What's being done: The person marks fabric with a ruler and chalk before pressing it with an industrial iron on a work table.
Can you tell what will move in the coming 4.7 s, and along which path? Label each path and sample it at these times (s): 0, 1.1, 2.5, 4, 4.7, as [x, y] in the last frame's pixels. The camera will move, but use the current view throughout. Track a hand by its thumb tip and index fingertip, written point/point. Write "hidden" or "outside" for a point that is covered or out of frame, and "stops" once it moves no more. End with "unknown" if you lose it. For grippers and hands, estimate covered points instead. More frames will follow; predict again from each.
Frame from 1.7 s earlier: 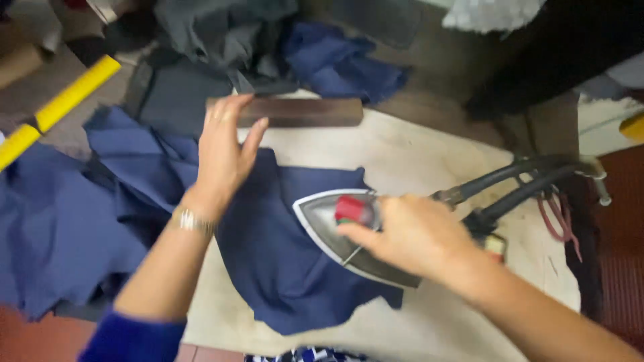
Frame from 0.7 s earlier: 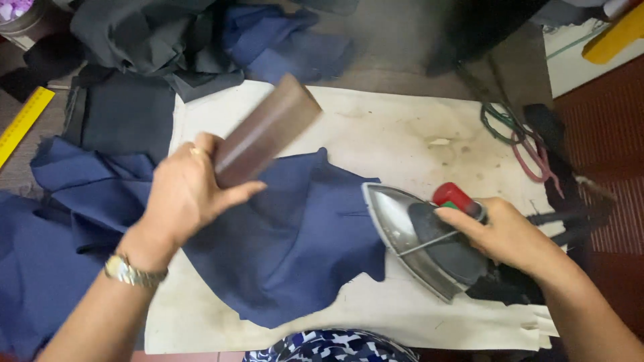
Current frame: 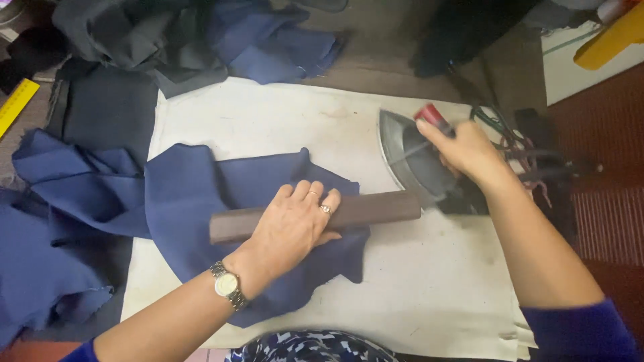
industrial steam iron: [433, 166] [415, 129] stops
wooden clapper block: [316, 217] [322, 230] [241, 104] [241, 104] [226, 110]
navy fabric panel with a dart: [247, 196] [247, 196] [185, 222] [139, 243] [31, 286]
round magenta pressing cushion: hidden hidden [320, 212] [109, 75] [105, 67]
left hand: [331, 238]/[331, 197] [344, 250]/[341, 203] [72, 116]/[76, 122] [134, 285]/[140, 266] [190, 154]/[187, 129]
right hand: [416, 124]/[437, 155] [470, 237]/[453, 245] [325, 258]/[332, 185] [63, 108]/[40, 41] [149, 301]/[174, 289]

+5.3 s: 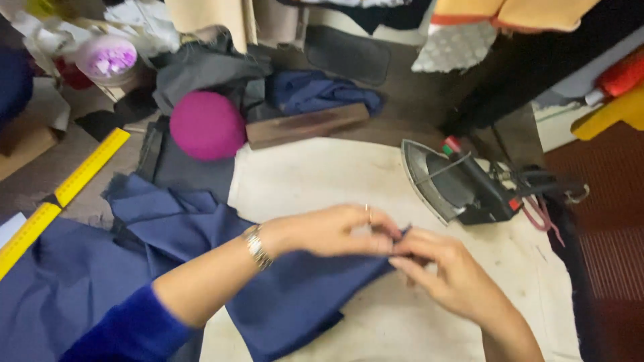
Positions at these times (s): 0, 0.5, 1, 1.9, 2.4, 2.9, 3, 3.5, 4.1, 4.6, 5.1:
navy fabric panel with a dart: [297, 292] [346, 295] [428, 348] [336, 294] [350, 292] [337, 301] [342, 302] [350, 303] [345, 297] [338, 280] [299, 218]
left hand: [380, 236]/[392, 231] [222, 267]/[175, 272] unknown
right hand: [394, 266]/[393, 266] [504, 212]/[507, 209] [541, 154]/[524, 156] [431, 287]/[432, 307] [414, 305]/[419, 314] [411, 292]/[415, 281] [405, 285]/[408, 275] [409, 270]/[406, 260] [355, 272]/[353, 243] [381, 282]/[371, 261] [393, 289]/[385, 260]

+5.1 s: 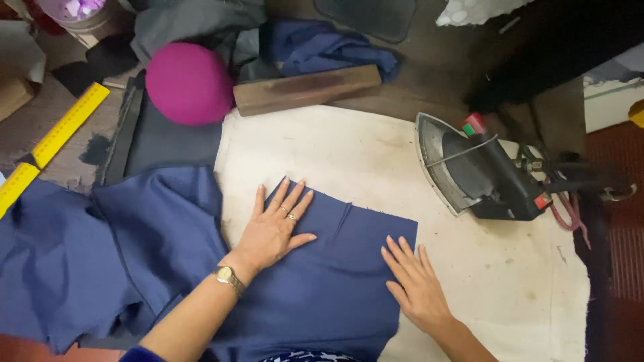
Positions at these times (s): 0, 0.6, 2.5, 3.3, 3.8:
chalk tin with perforated top: [76, 14] [76, 14] outside [229, 126] [228, 126]
left hand: [315, 237]/[314, 192] [297, 220]/[293, 183] [134, 63]/outside [212, 134]/[206, 104] [225, 146]/[228, 133]

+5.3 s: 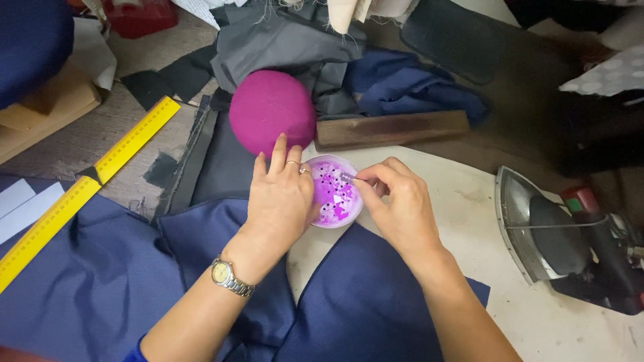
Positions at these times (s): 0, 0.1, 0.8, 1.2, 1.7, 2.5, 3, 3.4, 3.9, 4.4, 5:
small razor blade: [348, 178] [350, 178] [356, 178] [363, 169] [344, 175] [349, 173] [349, 173] [346, 170] [333, 176] [326, 179] [331, 177]
purple tailor's chalk: hidden hidden [313, 197] [322, 189] [321, 187] [323, 193] [326, 192] [321, 187] stops
left hand: [316, 206]/[303, 170] [318, 212]/[309, 173] [319, 201]/[319, 192] [323, 197]/[321, 182] [324, 191]/[322, 178] [314, 188]/[324, 182] [315, 196]/[325, 181] [318, 191]/[318, 178] [313, 186]/[320, 178] stops
right hand: [359, 183]/[356, 180] [361, 184]/[359, 180] [364, 185]/[363, 179] [366, 180]/[369, 172] [354, 184]/[353, 176] [357, 185]/[359, 178] [356, 185]/[359, 177] [355, 181]/[358, 172] [346, 180]/[341, 174] stops

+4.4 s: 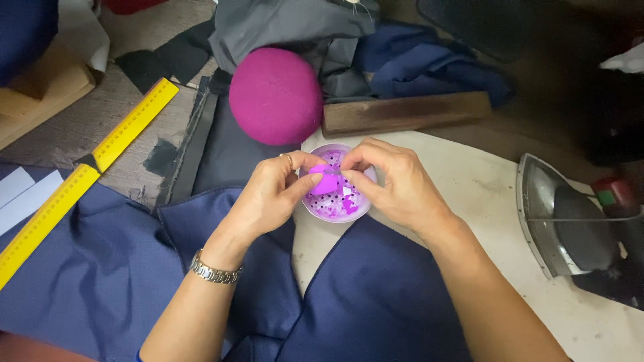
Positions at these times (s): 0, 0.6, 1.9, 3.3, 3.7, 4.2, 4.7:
small white tailor's chalk: hidden hidden hidden [344, 187] [361, 193] [386, 203] [468, 254]
long yellow ruler: [72, 185] [72, 185] [72, 185] [72, 185] [72, 185] [47, 207] [74, 249]
left hand: [318, 177]/[324, 168] [321, 177]/[327, 167] [316, 176]/[323, 169] [317, 181]/[321, 172] [216, 129]/[197, 169] [128, 142]/[131, 137] [156, 179]/[178, 142]
right hand: [348, 175]/[343, 172] [350, 171]/[345, 167] [348, 201]/[346, 202] [349, 193]/[349, 186] [351, 191]/[349, 193] [384, 209]/[387, 203] [467, 256]/[469, 254]

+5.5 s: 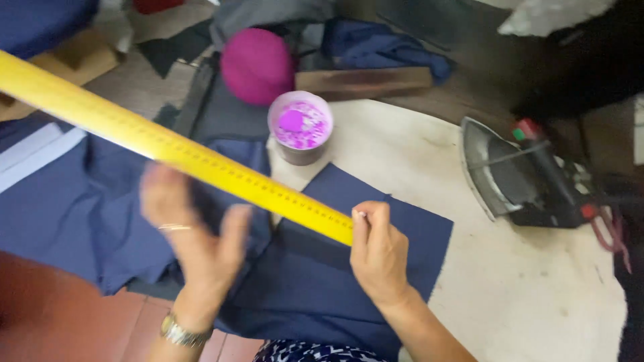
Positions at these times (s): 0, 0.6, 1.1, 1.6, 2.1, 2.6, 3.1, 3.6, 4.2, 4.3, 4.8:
small white tailor's chalk: [361, 214] [458, 213] [418, 186] [398, 172] [366, 189] [341, 213] [342, 215] [406, 220] [401, 212] [400, 212] [370, 229]
long yellow ruler: [166, 148] [241, 241] [277, 292] [275, 289] [273, 286] [269, 289] [270, 289] [305, 309] stops
left hand: [245, 209]/[180, 169] [243, 259]/[246, 260] [293, 276]/[287, 254] [294, 275]/[288, 253] [291, 271]/[287, 252] [292, 272]/[288, 252] [294, 271]/[289, 252] [320, 296]/[313, 273] [321, 295]/[315, 274] stops
right hand: [361, 216]/[360, 211] [456, 213]/[453, 210] [421, 189]/[413, 185] [399, 175]/[394, 172] [367, 191]/[367, 190] [341, 217]/[344, 213] [342, 218]/[347, 218] [407, 222]/[410, 224] [402, 214]/[404, 214] [401, 214]/[401, 213] [371, 233]/[375, 230]

